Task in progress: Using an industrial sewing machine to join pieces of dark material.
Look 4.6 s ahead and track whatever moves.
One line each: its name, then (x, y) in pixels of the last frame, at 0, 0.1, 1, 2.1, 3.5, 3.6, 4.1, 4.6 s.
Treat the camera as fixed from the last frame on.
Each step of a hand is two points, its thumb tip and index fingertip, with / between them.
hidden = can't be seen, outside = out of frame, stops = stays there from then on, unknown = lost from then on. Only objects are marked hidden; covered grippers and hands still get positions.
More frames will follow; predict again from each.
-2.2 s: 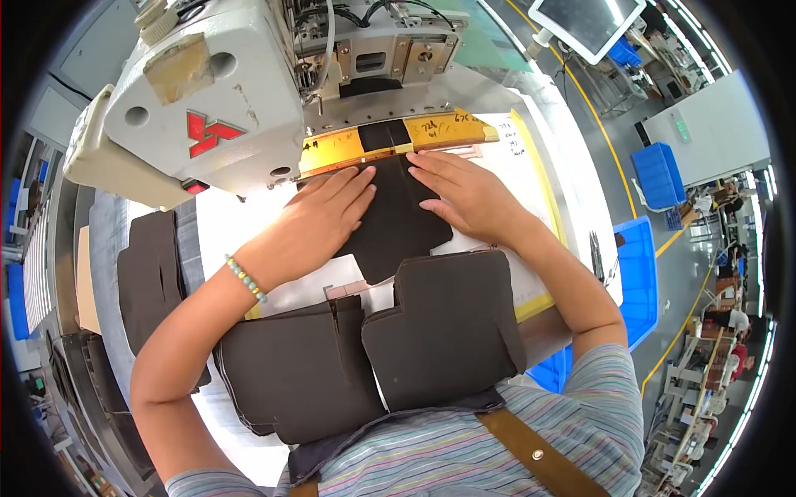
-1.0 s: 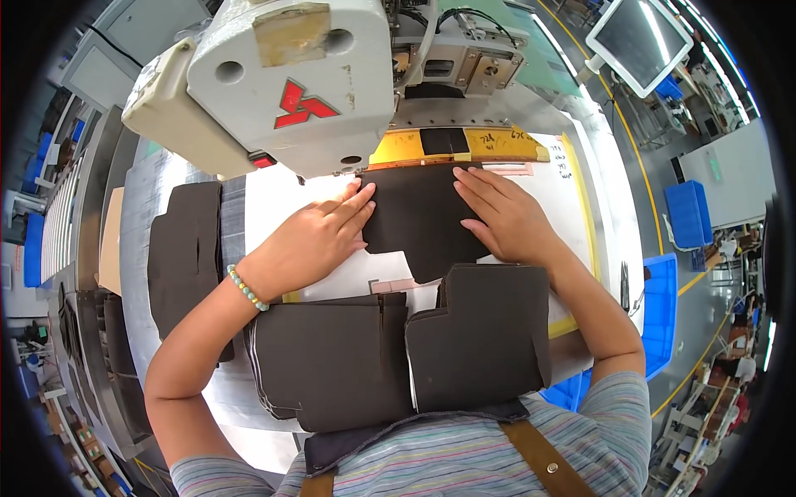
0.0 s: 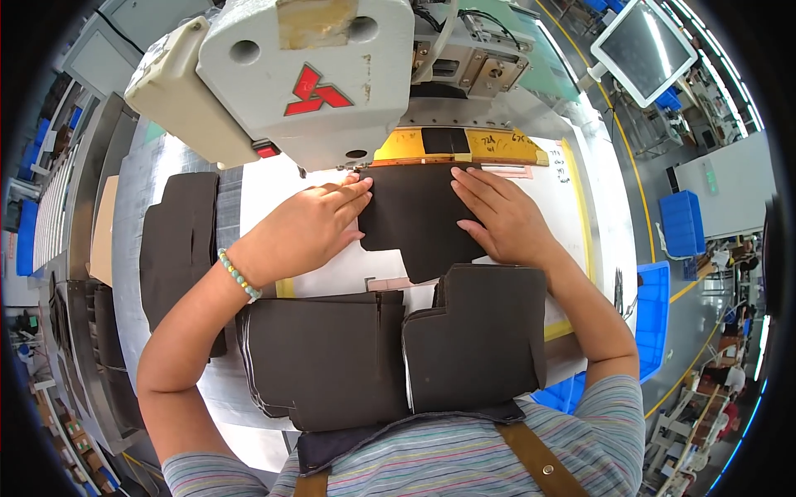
dark notched fabric panel: (417, 217) (415, 217) (419, 218) (426, 227) (428, 225) (431, 225) (430, 227) (431, 234)
left hand: (353, 235)/(363, 197) (353, 234)/(363, 197) (356, 228)/(366, 195) (423, 222)/(429, 186) (443, 223)/(449, 183) (444, 222)/(450, 184) (444, 224)/(448, 186) (447, 225)/(451, 190)
right hand: (463, 225)/(459, 187) (465, 224)/(459, 186) (468, 226)/(462, 192) (453, 231)/(445, 190) (472, 236)/(462, 194) (473, 236)/(462, 194) (482, 232)/(471, 193) (483, 235)/(470, 195)

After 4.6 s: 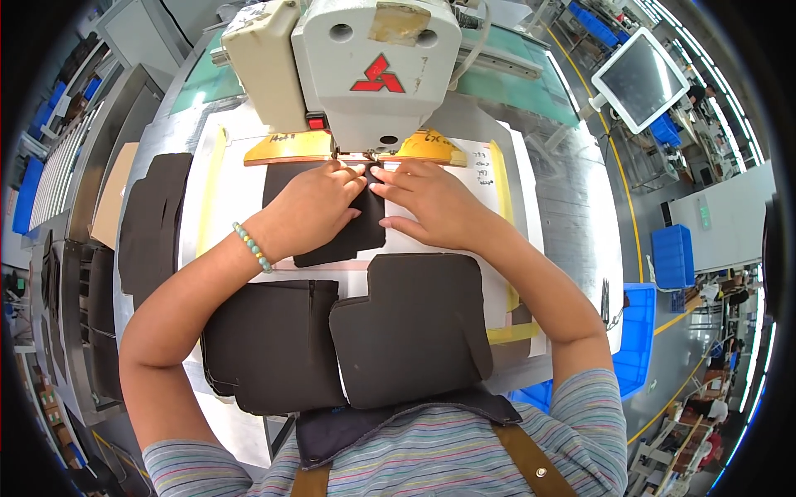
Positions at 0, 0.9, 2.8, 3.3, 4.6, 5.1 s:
dark notched fabric panel: (338, 221) (309, 215) (113, 211) (134, 230) (142, 248) (145, 230)
left hand: (354, 214)/(361, 184) (244, 184)/(264, 177) (79, 210)/(88, 211) (105, 229)/(109, 234) (118, 249)/(110, 257) (257, 266)/(267, 222)
right hand: (387, 226)/(378, 188) (420, 271)/(409, 261) (464, 222)/(448, 229) (466, 221)/(450, 227) (445, 227)/(428, 235) (421, 273)/(417, 263)

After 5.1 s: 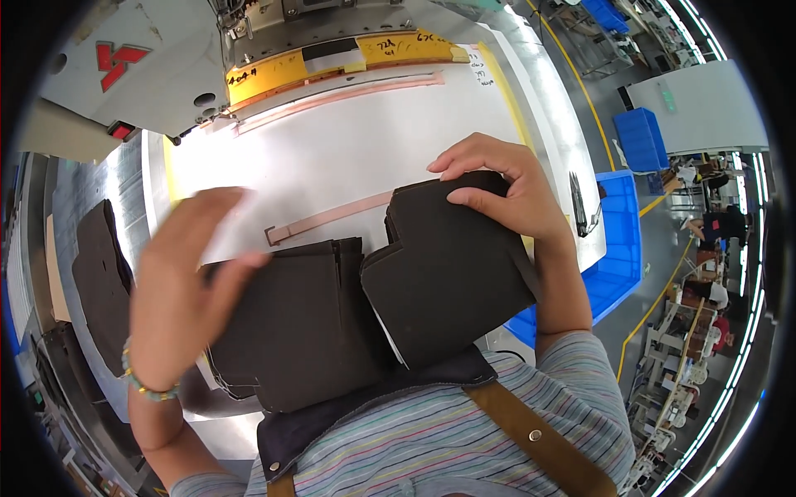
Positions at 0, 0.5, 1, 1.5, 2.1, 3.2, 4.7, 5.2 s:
dark notched fabric panel: (448, 267) (433, 267) (466, 349) (502, 111) (393, 52) (289, 98) (287, 99) (300, 91)
left hand: (249, 258)/(242, 196) (317, 258)/(317, 227) (356, 175)/(372, 104) (276, 307)/(266, 281) (284, 343)/(294, 332) (257, 198)/(264, 173) (256, 192)/(259, 148) (249, 189)/(249, 142)
right hand: (453, 197)/(447, 185) (430, 187)/(436, 186) (503, 309)/(513, 296) (526, 78)/(528, 81) outside (376, 138)/(346, 98) (370, 136)/(340, 101) (384, 111)/(387, 103)

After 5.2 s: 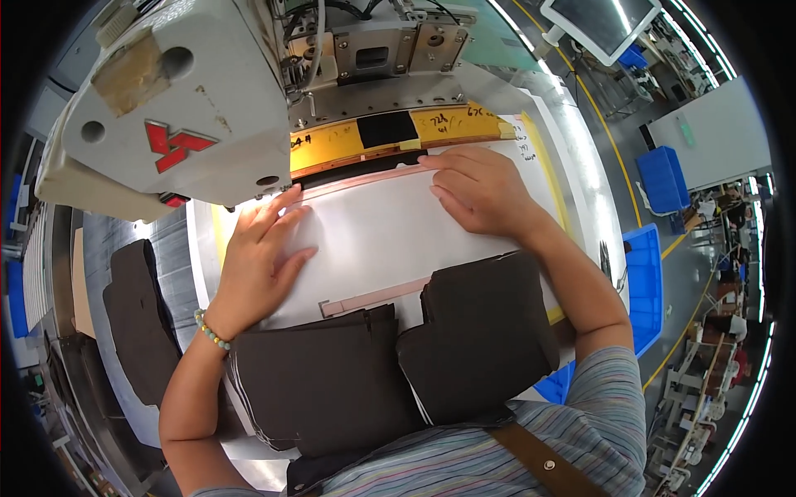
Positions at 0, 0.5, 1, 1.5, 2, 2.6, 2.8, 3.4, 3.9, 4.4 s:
left hand: (302, 255)/(305, 210) (304, 255)/(307, 212) (313, 252)/(311, 213) (311, 257)/(312, 221) (306, 255)/(309, 216) (308, 257)/(316, 230) (309, 258)/(314, 224) (314, 257)/(312, 209) stops
right hand: (438, 190)/(442, 184) (443, 188)/(445, 182) (442, 198)/(438, 185) (447, 189)/(444, 182) (439, 194)/(436, 180) (425, 216)/(402, 177) (426, 212)/(401, 175) (434, 209)/(421, 187) (431, 204)/(428, 183) (432, 199)/(430, 183)

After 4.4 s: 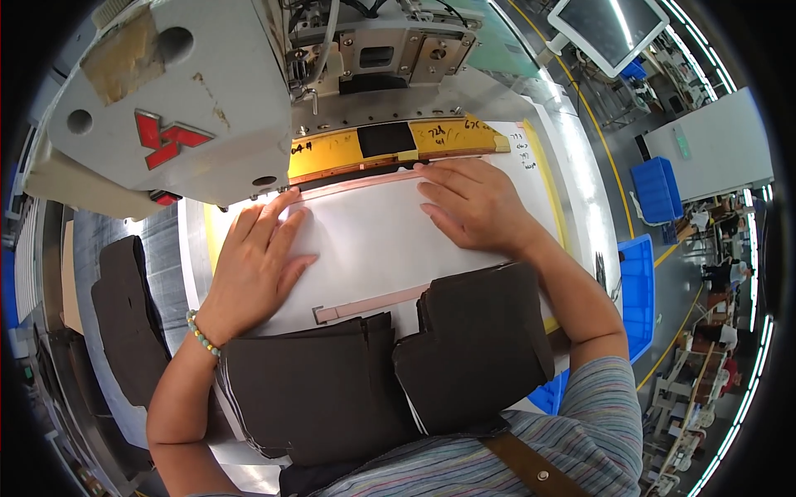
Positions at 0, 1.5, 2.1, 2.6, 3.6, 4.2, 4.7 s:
dark notched fabric panel: (358, 171) (353, 195) hidden hidden (340, 180) stops
dark notched fabric panel: (316, 389) (330, 399) (372, 231) (379, 236) (371, 254) stops
left hand: (301, 261)/(301, 210) (314, 361)/(301, 350) (278, 274)/(287, 235) (300, 262)/(307, 222) (322, 275)/(323, 229) stops
right hand: (428, 208)/(428, 191) (370, 364)/(367, 346) (403, 173)/(410, 181) (397, 171)/(412, 178) (413, 219)/(422, 212) (411, 218)/(421, 212) (412, 219)/(414, 207)

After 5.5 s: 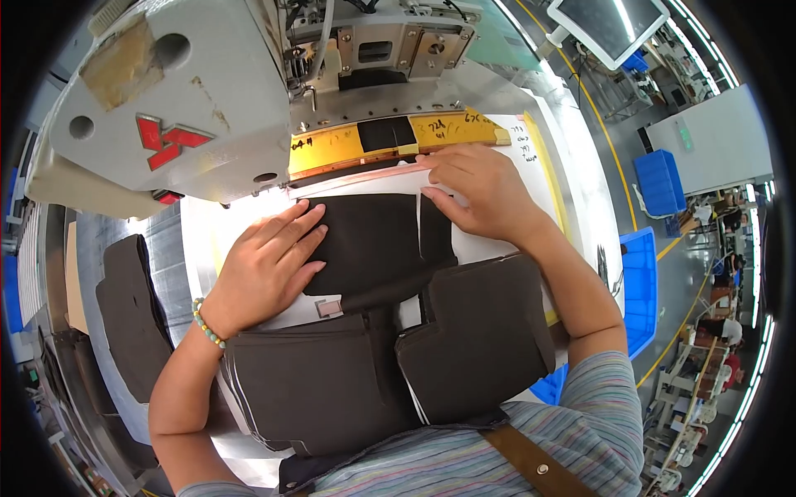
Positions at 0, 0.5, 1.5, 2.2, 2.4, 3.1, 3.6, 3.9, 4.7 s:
dark notched fabric panel: (373, 246) (373, 245) (380, 223) (377, 222) (377, 223) (373, 224) (371, 225) (373, 224) (367, 229)
left hand: (316, 266)/(321, 232) (316, 266)/(321, 232) (319, 259)/(317, 218) (310, 253)/(308, 200) (309, 252)/(308, 200) (310, 254)/(310, 212) (312, 250)/(310, 212) (331, 257)/(313, 206) (309, 250)/(303, 207)
right hand: (432, 192)/(438, 183) (432, 209)/(438, 194) (402, 162)/(416, 169) (404, 155)/(425, 149) (422, 169)/(422, 149) (429, 203)/(411, 178) (431, 208)/(412, 185) (431, 206)/(412, 185) (427, 223)/(408, 190)

